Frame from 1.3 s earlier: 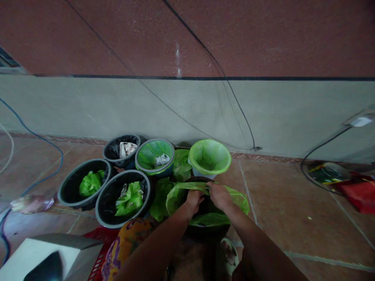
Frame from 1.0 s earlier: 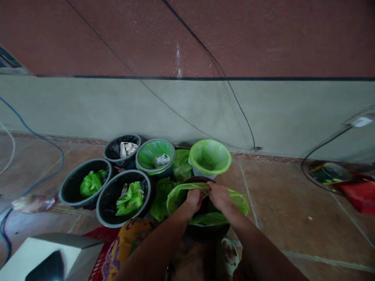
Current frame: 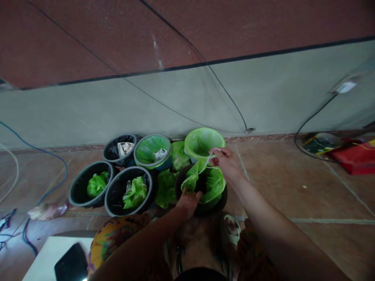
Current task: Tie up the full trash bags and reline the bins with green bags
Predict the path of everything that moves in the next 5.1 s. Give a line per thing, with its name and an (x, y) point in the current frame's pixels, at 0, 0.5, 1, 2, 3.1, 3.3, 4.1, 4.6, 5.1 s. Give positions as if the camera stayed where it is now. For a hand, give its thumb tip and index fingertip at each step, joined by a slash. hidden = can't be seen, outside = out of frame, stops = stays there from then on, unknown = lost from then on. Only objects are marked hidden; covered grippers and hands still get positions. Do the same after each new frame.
full green trash bag with white drawstring: (205, 183) (207, 183) (209, 185) (206, 190) (203, 190) (200, 187) (201, 191) (200, 190) (201, 194)
left hand: (194, 207)/(202, 196) (195, 203)/(198, 199) (201, 191)/(203, 196) (203, 173)/(207, 177) (198, 171)/(200, 177) (187, 166)/(190, 170) (197, 170)/(200, 180) (194, 178)/(198, 177) (193, 176)/(195, 176)
right hand: (213, 150)/(210, 152) (214, 152)/(212, 154) (214, 152)/(212, 154) (215, 145)/(211, 147) (199, 155)/(195, 160) (209, 149)/(206, 154) (199, 164)/(200, 164) (200, 167)/(194, 168) (199, 179)/(193, 180)

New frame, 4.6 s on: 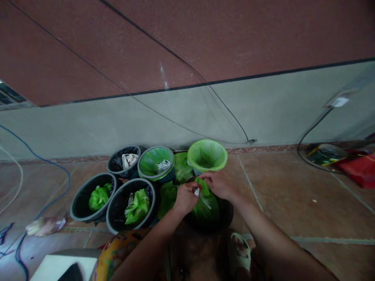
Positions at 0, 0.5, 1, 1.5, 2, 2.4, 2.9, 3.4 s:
left hand: (199, 191)/(203, 190) (198, 189)/(200, 189) (197, 189)/(196, 195) (193, 184)/(190, 194) (207, 194)/(206, 193) (201, 187)/(203, 193) (200, 187)/(195, 188) (197, 191)/(199, 189)
right hand: (205, 180)/(198, 180) (204, 192)/(198, 193) (209, 181)/(207, 184) (218, 182)/(216, 183) (198, 188)/(203, 194) (199, 181)/(194, 182) (201, 189)/(202, 193) (202, 189)/(201, 191)

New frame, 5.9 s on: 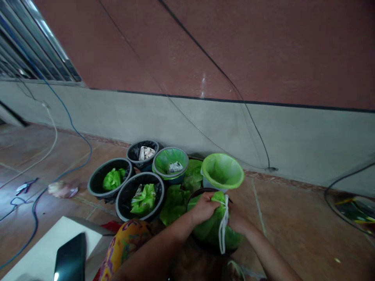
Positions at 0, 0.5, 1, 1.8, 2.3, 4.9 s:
full green trash bag with white drawstring: (213, 222) (212, 172) (197, 143) (195, 153) (196, 160) (197, 159)
left hand: (221, 206)/(222, 207) (181, 174)/(180, 174) (171, 174)/(173, 176) stops

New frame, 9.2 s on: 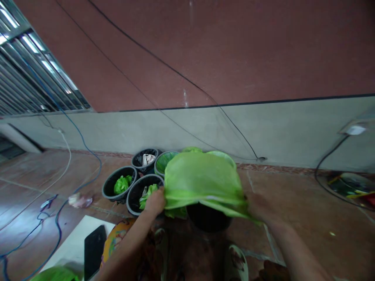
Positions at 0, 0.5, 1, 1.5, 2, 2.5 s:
empty green bin liner: (203, 183) (202, 185) (213, 183) (204, 186) (217, 186) (209, 200)
left hand: (158, 197)/(161, 189) (154, 193)/(156, 186) (185, 194)/(186, 176) (158, 187)/(158, 174) (183, 190)/(185, 175) (165, 186)/(168, 183)
right hand: (249, 196)/(244, 190) (250, 194)/(247, 185) (204, 191)/(199, 186) (250, 177)/(248, 171) (198, 196)/(195, 182) (243, 183)/(237, 171)

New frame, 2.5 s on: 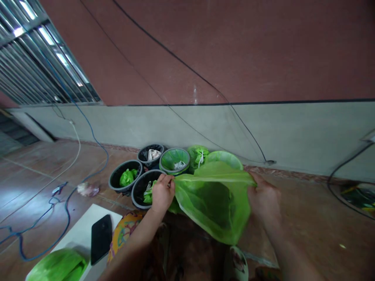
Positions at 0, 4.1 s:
empty green bin liner: (216, 199) (211, 210)
left hand: (171, 182)/(175, 179) (196, 184)/(197, 186)
right hand: (252, 186)/(247, 173) (222, 190)/(220, 193)

